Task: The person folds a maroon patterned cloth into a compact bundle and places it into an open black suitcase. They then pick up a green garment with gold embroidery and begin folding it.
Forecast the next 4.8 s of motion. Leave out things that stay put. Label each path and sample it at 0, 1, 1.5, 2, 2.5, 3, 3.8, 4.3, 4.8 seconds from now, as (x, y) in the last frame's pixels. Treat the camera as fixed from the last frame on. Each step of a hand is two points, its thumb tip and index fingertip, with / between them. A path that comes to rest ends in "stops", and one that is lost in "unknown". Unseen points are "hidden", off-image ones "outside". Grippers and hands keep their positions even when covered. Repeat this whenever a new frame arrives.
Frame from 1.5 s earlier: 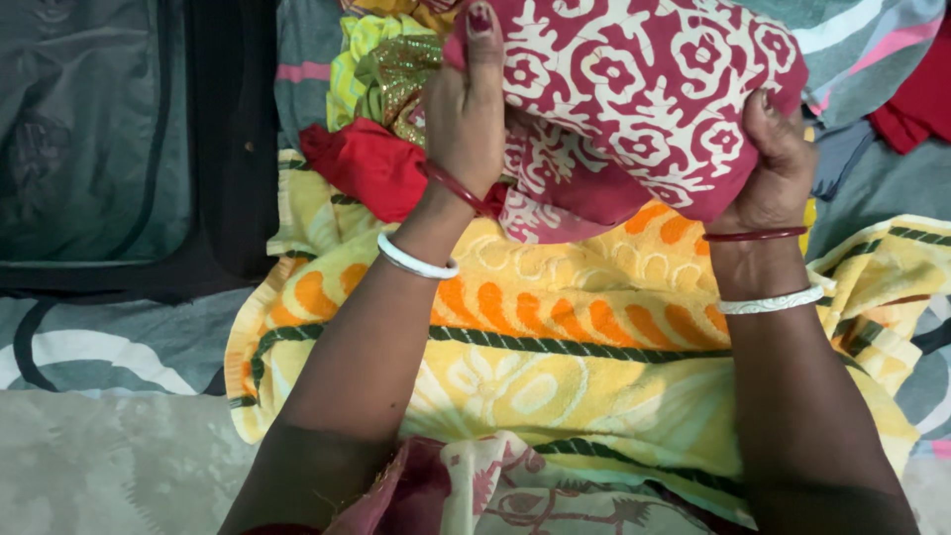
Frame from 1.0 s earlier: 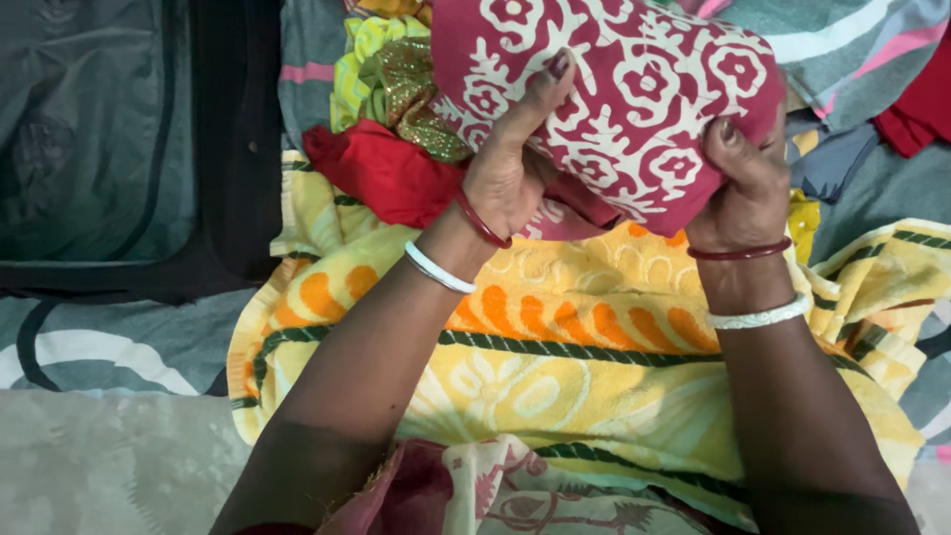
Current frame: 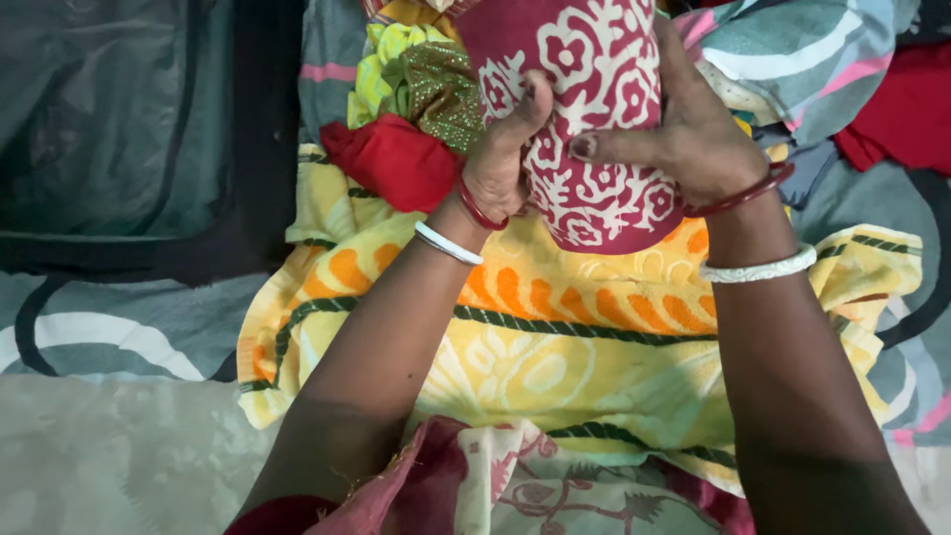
maroon cloth with white floral pattern: (587, 119) (523, 93) (525, 128) (553, 122) (529, 130) (584, 147) (618, 129) (562, 121) (410, 62)
left hand: (537, 93)/(583, 74) (421, 109)/(522, 56) (422, 116)/(533, 77) (431, 125)/(534, 85) (436, 133)/(530, 84) (500, 119)/(576, 103) (516, 87)/(599, 79) (530, 115)/(554, 72) (374, 25)/outside
right hand: (582, 152)/(609, 2) (523, 219)/(500, 95) (692, 46)/(637, 37) (618, 38)/(638, 43) (585, 158)/(615, 73) (636, 198)/(588, 122) (657, 187)/(612, 122) (574, 188)/(597, 81) (446, 123)/(467, 29)

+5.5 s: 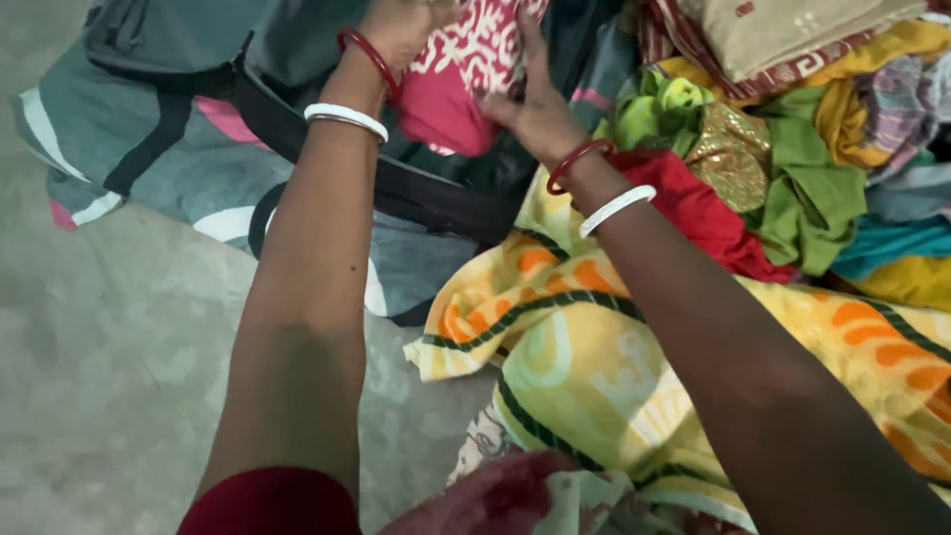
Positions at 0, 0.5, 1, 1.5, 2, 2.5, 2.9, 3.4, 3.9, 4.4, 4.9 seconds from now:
maroon cloth with white floral pattern: (468, 62) (463, 86) (454, 107) (454, 109) (458, 99) (459, 104) (463, 99) (477, 113) (453, 154) (455, 178) (446, 173)
open black suitcase: (386, 82) (386, 82) (386, 82) (386, 82) (386, 82) (386, 82) (386, 82) (386, 82) (392, 99) (410, 107) (410, 107)
left hand: (457, 12)/(453, 4) (450, 87)/(452, 53) (436, 118)/(426, 97) (430, 110)/(415, 80) (448, 124)/(454, 86) (438, 134)/(438, 95) (464, 87)/(446, 61) (498, 118)/(491, 79) (466, 206)/(473, 140) (489, 212)/(486, 148) (464, 196)/(485, 158)
right hand: (476, 97)/outside (448, 150)/(459, 95) (461, 180)/(435, 141) (456, 181)/(434, 141) (437, 168)/(455, 127) (439, 188)/(433, 173) (455, 185)/(438, 170) (460, 197)/(455, 183) (425, 268)/(441, 278) (465, 264)/(470, 255) (458, 241)/(455, 239)

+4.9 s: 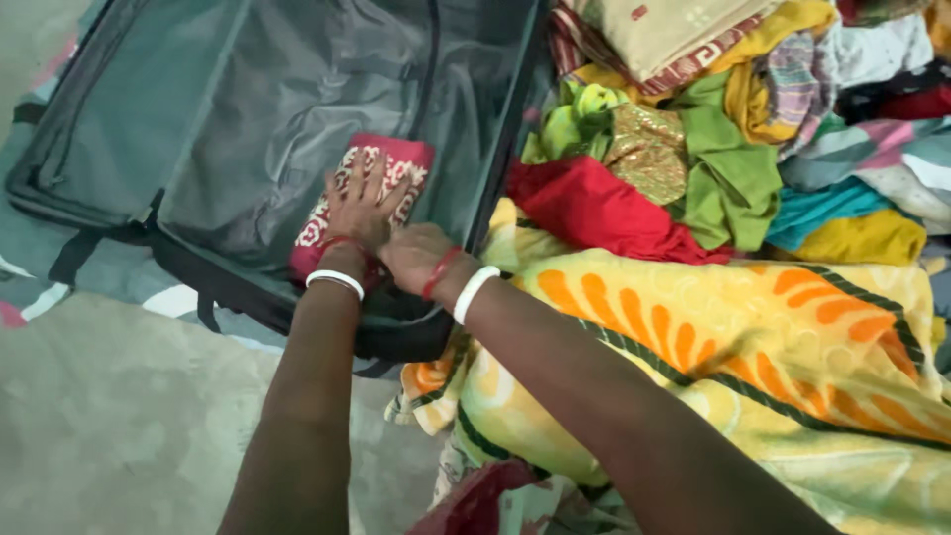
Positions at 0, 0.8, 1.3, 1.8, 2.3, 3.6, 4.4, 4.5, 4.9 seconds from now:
maroon cloth with white floral pattern: (369, 201) (353, 199) (405, 210) stops
green garment with gold embroidery: (691, 163) (691, 163) (673, 133) (687, 159) (752, 171) (753, 185) (776, 189) (783, 191) (822, 213)
left hand: (396, 217)/(408, 176) (413, 188)/(409, 169) (650, 166)/(648, 101) (688, 177)/(677, 147) (699, 154)/(710, 128) (707, 124)/(719, 93) (736, 160)/(760, 119) (707, 167)/(726, 109) (716, 195)/(749, 152)
right hand: (390, 267)/(387, 265) (675, 167)/(680, 133) (702, 214)/(716, 155) (689, 204)/(719, 149) (836, 197)/(863, 142) (845, 207)/(852, 178) (782, 207)/(805, 175) (850, 201)/(865, 177) outside

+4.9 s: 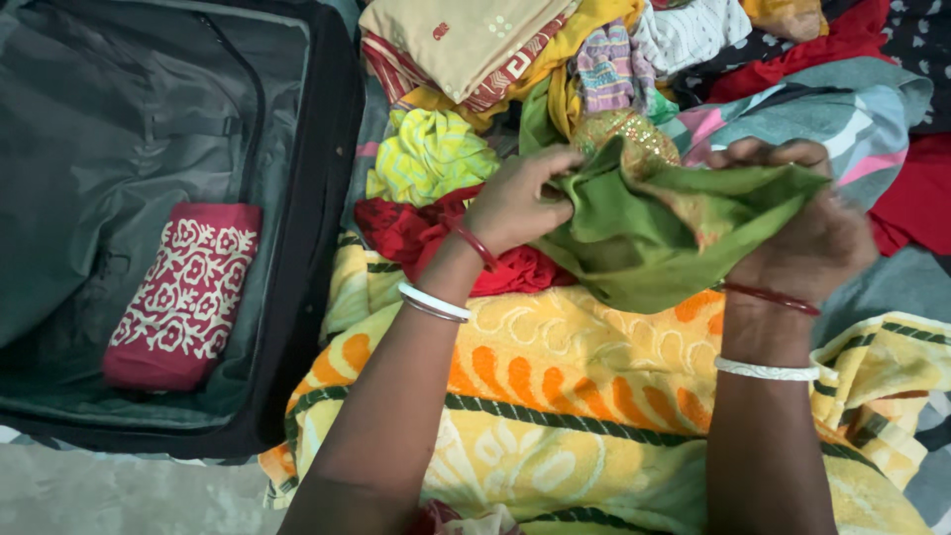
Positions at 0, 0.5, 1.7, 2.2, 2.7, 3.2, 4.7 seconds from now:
green garment with gold embroidery: (654, 215) (610, 232) (611, 210) (648, 208) (675, 229) (653, 196) (607, 241)
left hand: (566, 204)/(588, 156) (566, 187)/(590, 122) (533, 122)/(549, 117) (636, 261)/(633, 128) (598, 235)/(592, 163) (511, 209)/(494, 169) (439, 229)/(425, 159)
right hand: (825, 194)/(777, 162) (617, 206)/(643, 172) (564, 267)/(571, 248) (678, 238)/(732, 156) (824, 209)/(889, 131) (890, 145)/(928, 123) (829, 285)/(806, 278)

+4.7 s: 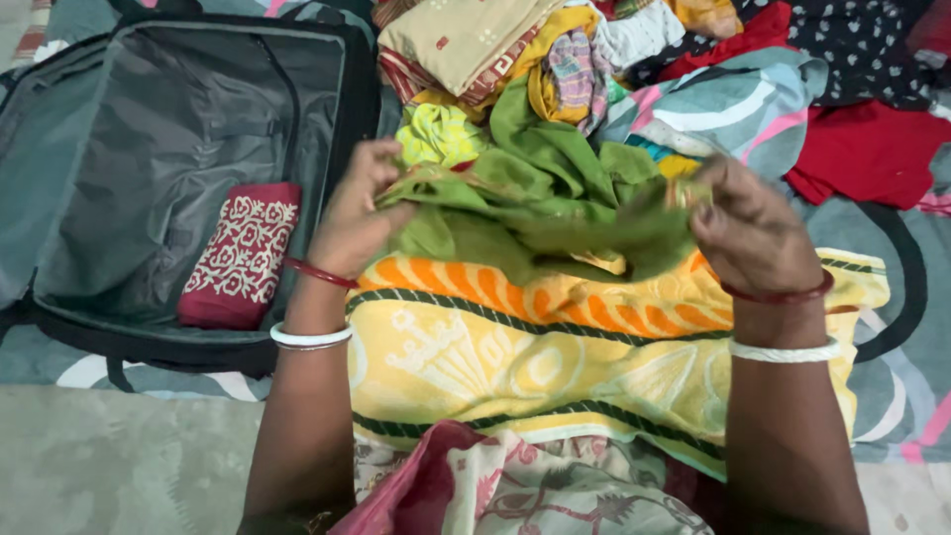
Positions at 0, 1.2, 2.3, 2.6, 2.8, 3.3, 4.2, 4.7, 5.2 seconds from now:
green garment with gold embroidery: (542, 201) (558, 219) (547, 230) (567, 230) (527, 223) (588, 197) (545, 252) (530, 254) (535, 238)
left hand: (419, 206)/(407, 151) (484, 227)/(507, 191) (476, 238)/(482, 193) (443, 263)/(452, 223) (397, 213)/(406, 165) (395, 150)/(406, 127) (405, 301)/(421, 283) (427, 256)/(410, 223) (416, 244)/(412, 230)
right hand: (689, 211)/(678, 210) (690, 242)/(689, 219) (719, 204)/(712, 180) (761, 193)/(749, 185) (647, 283)/(651, 226) (825, 168)/(842, 143) (575, 327)/(574, 306) (565, 344)/(551, 328) (592, 306)/(588, 292)

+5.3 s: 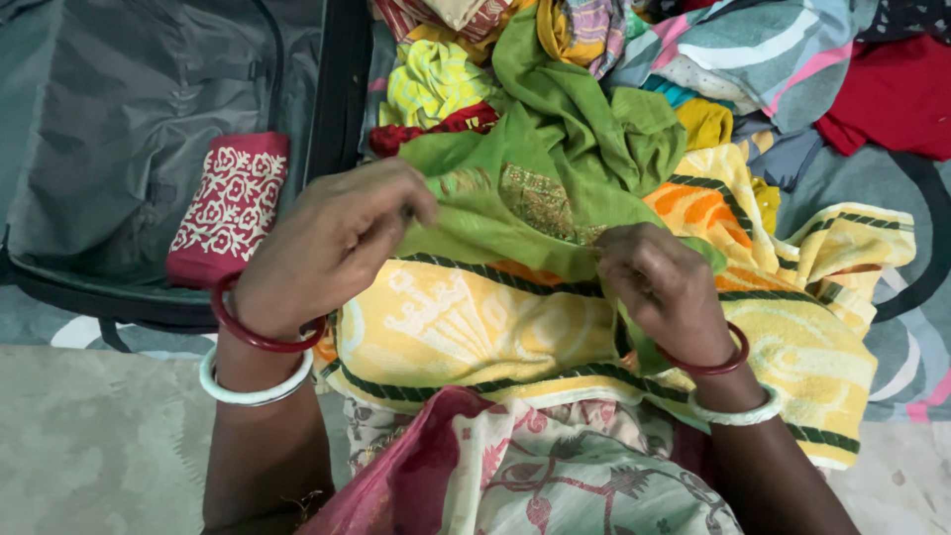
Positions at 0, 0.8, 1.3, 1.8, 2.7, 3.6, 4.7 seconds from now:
green garment with gold embroidery: (550, 193) (557, 168) (573, 171) (579, 191) (579, 191) (568, 200) (580, 189)
left hand: (403, 221)/(420, 210) (497, 200)/(456, 79) (552, 211)/(475, 51) (514, 247)/(516, 100) (503, 248)/(509, 111) (495, 277)/(552, 166) (514, 296)/(582, 192)
right hand: (612, 268)/(608, 257) (642, 244)/(613, 209) (569, 309)/(527, 255) (646, 233)/(646, 212) (684, 295)/(716, 285) (682, 276)/(680, 249) (683, 209)/(689, 185)

